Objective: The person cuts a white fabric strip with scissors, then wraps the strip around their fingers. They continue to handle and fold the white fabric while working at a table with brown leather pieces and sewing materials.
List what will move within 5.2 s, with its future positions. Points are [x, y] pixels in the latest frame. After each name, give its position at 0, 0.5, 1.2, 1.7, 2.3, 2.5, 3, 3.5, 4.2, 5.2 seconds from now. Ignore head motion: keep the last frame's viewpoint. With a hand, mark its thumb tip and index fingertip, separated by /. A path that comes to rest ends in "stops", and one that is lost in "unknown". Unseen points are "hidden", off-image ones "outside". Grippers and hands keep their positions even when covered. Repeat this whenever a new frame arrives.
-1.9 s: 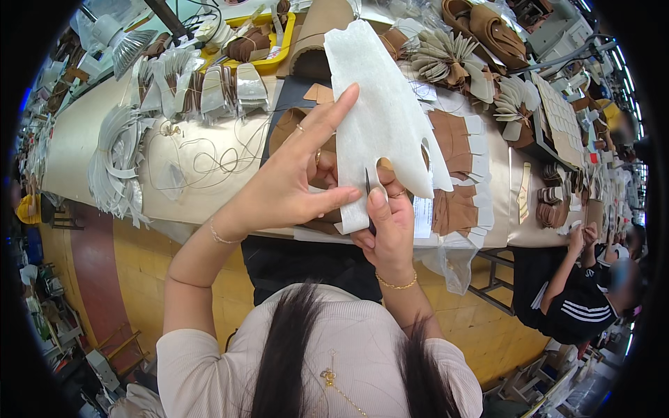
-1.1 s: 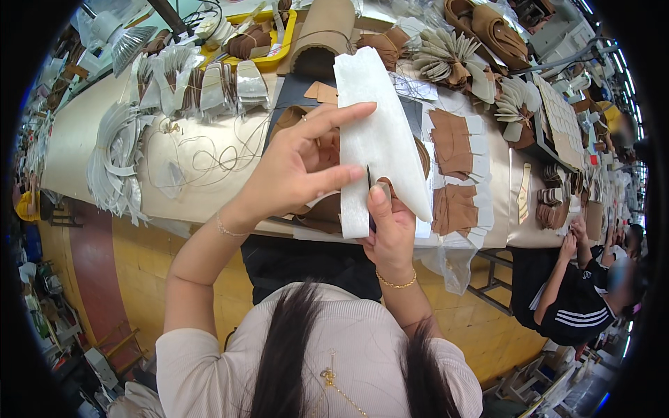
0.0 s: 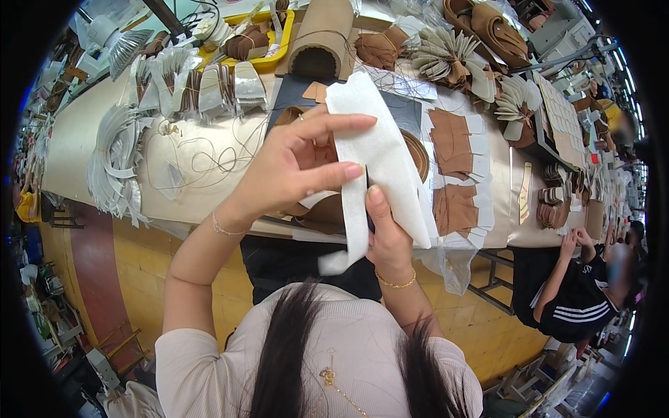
white fabric sheet: [380, 155] [384, 172] [386, 179] [386, 181] [393, 196] [398, 182] [413, 109] [361, 83] [365, 75] [366, 125]
black thread snips: [368, 186] [369, 186] [360, 185] [350, 184] [348, 186] [352, 185] [375, 172] hidden hidden [364, 171]
white fabric strip: [355, 230] [355, 231] [348, 214] [348, 231] [338, 226] [329, 222] [412, 158] [359, 166] [359, 166] hidden
left hand: [357, 174]/[371, 115] [358, 195]/[377, 143] [350, 175]/[363, 129] [347, 202]/[372, 146] [342, 223]/[379, 164] [340, 215]/[376, 149] [331, 152]/[367, 91] [330, 60]/[330, 48] [347, 98]/[346, 50] [351, 163]/[368, 87]
right hand: [371, 190]/[366, 159] [375, 182]/[362, 161] [364, 189]/[353, 165] [352, 190]/[359, 147] [355, 185]/[344, 177] [360, 174]/[348, 182] [384, 162]/[365, 152] [383, 205]/[364, 188] [375, 185]/[363, 146] [374, 185]/[354, 174]

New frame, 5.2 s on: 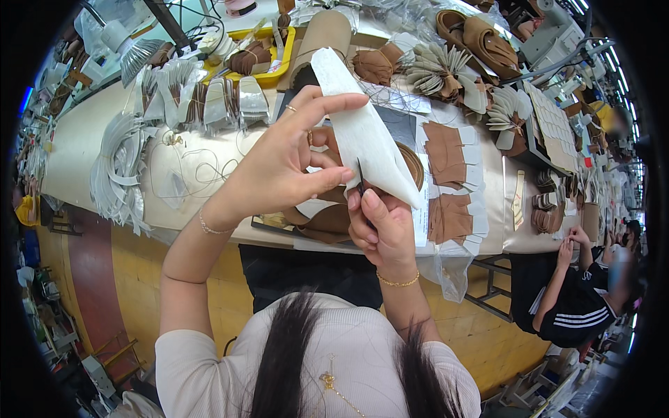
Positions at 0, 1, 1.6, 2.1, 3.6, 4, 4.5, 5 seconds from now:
white fabric sheet: [364, 136] [375, 160] [374, 167] [374, 180] [380, 191] [382, 195] [387, 199] [392, 194]
black thread snips: [362, 180] [364, 187] [362, 189] [358, 196] [350, 194] [350, 196] [351, 198] [356, 191]
narrow white fabric strip: hidden [355, 203] [354, 204] [350, 210] [344, 215] [348, 221] [345, 225] [346, 215]
left hand: [350, 171]/[365, 102] [355, 199]/[379, 131] [351, 190]/[369, 135] [342, 191]/[364, 148] [339, 190]/[360, 161] [344, 206]/[368, 171] [345, 221]/[372, 173] [343, 232]/[374, 170]
right hand: [372, 192]/[353, 183] [372, 195]/[354, 182] [370, 199]/[354, 194] [365, 202]/[348, 186] [357, 203]/[341, 195] [358, 203]/[342, 198] [358, 199]/[344, 196] [362, 192]/[344, 189]

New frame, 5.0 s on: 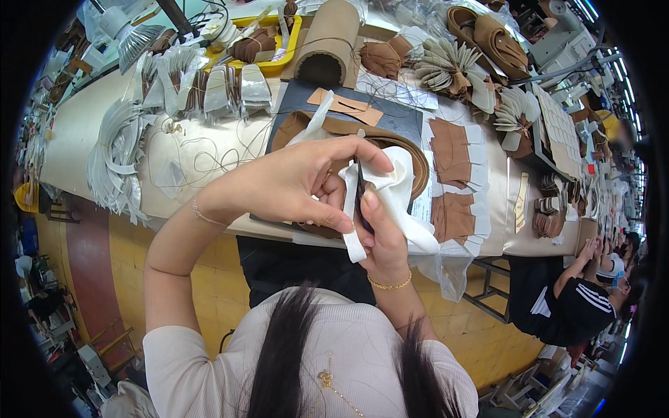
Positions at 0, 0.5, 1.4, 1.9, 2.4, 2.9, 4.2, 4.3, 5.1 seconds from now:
white fabric sheet: [398, 193] [389, 106] [377, 42] [373, 89] [379, 106] [349, 67] [373, 111] [373, 111] [386, 123]
black thread snips: [361, 188] [367, 208] [466, 192] [432, 150] [434, 156] [373, 193] [377, 193] [377, 193] [382, 182]
narrow white fabric strip: [350, 214] [349, 160] [323, 143] stops
left hand: [346, 231]/[380, 167] [334, 140]/[361, 65] [349, 28]/[342, 13] [346, 69]/[356, 50] [338, 65]/[348, 49] [351, 113]/[344, 49] [364, 178]/[372, 83] [364, 178]/[372, 83] [365, 201]/[382, 110]
right hand: [366, 190]/[348, 185] [377, 211]/[361, 188] [439, 177]/[438, 184] [406, 145]/[404, 143] [404, 148]/[407, 155] [390, 185]/[366, 173] [385, 197]/[369, 171] [385, 196]/[370, 172] [387, 182]/[371, 160]

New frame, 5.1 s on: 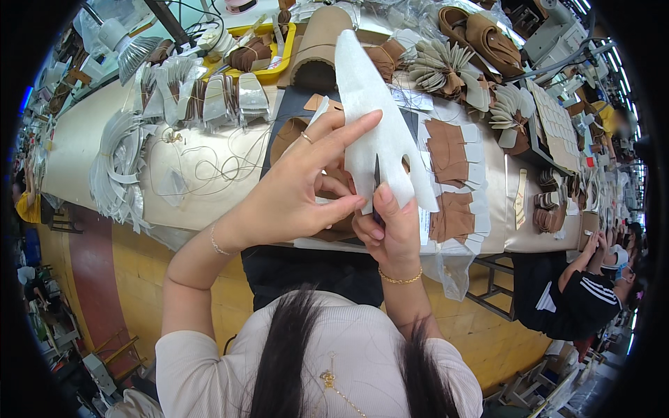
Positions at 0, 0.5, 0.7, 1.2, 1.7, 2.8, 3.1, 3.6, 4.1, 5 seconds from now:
white fabric sheet: [378, 125] [375, 135] [367, 144] [366, 132] [364, 142] [389, 151] [397, 154] [402, 163] [406, 169] [402, 158]
black thread snips: [377, 183] [370, 187] [369, 187] [364, 184] [359, 184] [357, 182] [360, 178] [360, 180] [360, 180] [350, 169]
white adhesive fabric strip: [365, 196] [358, 202] [359, 211] [355, 219] [347, 188] [349, 213] [352, 210] [354, 216] [359, 227] [334, 204]
left hand: [361, 202]/[374, 113] [355, 178]/[370, 118] [355, 190]/[375, 130] [349, 200]/[381, 147] [338, 186]/[358, 126] [344, 185]/[377, 139] [351, 195]/[379, 145] [348, 197]/[378, 139] [353, 194]/[378, 160] [334, 207]/[364, 159]
right hand: [382, 183]/[366, 162] [374, 189]/[363, 169] [374, 193]/[360, 175] [369, 190]/[356, 175] [366, 192]/[362, 202] [365, 189]/[354, 186] [365, 190]/[353, 183] [365, 190]/[354, 177] [367, 191]/[355, 173] [359, 178]/[349, 178]

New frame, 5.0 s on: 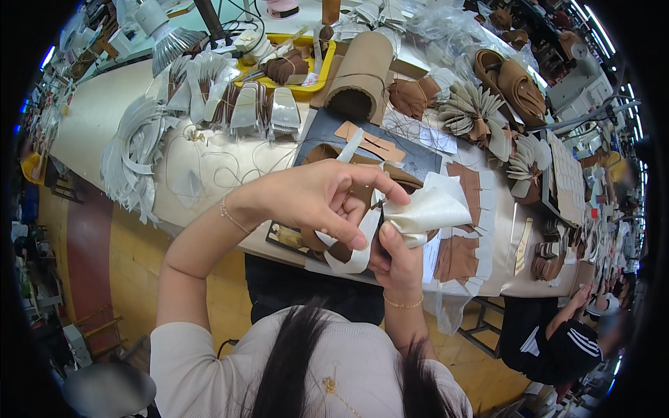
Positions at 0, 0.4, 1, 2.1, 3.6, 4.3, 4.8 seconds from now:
white fabric sheet: [429, 209] [395, 164] [309, 46] stops
black thread snips: [380, 214] [366, 211] [394, 214] [417, 165] stops
white adhesive fabric strip: [361, 246] [338, 199] [295, 76] [362, 247] [365, 240] [358, 244] [341, 209]
left hand: [362, 250]/[394, 206] [328, 180]/[366, 112] [282, 54]/[270, 32] [366, 228]/[368, 213] [351, 248]/[359, 237] [349, 244]/[355, 241] [222, 159]/[249, 147]
right hand: [387, 224]/[377, 220] [377, 214]/[360, 194] [402, 211]/[390, 187] [389, 232]/[386, 221] [369, 250]/[368, 247] [359, 253]/[363, 250] [488, 297]/[482, 304]

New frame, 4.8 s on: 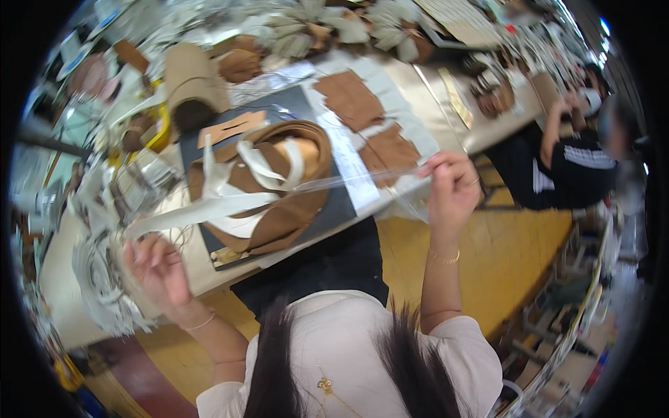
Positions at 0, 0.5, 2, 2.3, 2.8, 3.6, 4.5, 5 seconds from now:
white adhesive fabric strip: [201, 212] [162, 214] [242, 229] [249, 230] [247, 240] [232, 235] [248, 243] [250, 233]
clear backing film: [361, 179] [423, 214] hidden hidden hidden hidden hidden hidden
left hand: [124, 246]/[133, 222] [115, 281]/[106, 242] [244, 233]/[230, 193] [248, 232]/[239, 195] [250, 238]/[247, 209] [240, 247]/[234, 220] [247, 255]/[252, 231] [251, 253]/[227, 199]
right hand: [438, 169]/[437, 180] [427, 213]/[432, 211] [268, 190]/[245, 180] [282, 176]/[250, 165] [284, 184]/[253, 157] [278, 229]/[240, 159] [287, 302]/[249, 299] [294, 295]/[250, 233]

